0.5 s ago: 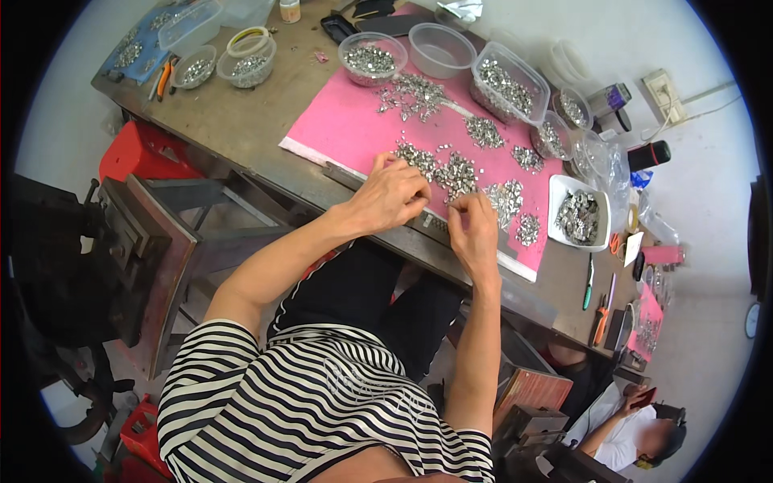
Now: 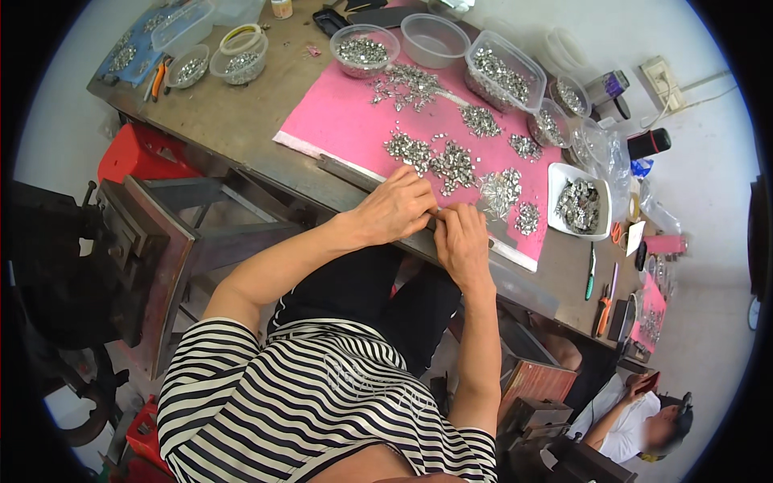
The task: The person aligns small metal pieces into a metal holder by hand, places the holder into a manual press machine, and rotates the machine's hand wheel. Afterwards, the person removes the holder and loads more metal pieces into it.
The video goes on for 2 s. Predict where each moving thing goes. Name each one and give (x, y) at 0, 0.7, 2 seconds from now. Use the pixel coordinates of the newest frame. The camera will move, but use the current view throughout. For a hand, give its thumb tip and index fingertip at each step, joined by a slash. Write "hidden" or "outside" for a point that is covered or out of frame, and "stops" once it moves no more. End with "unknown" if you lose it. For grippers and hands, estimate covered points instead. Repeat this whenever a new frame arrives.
small silver metal piece: hidden (422, 173) (440, 216)
left hand: (426, 214)/(428, 208) (405, 167)/(401, 163) (400, 167)/(397, 163)
right hand: (442, 220)/(442, 213) (423, 178)/(427, 174) (445, 223)/(447, 217)

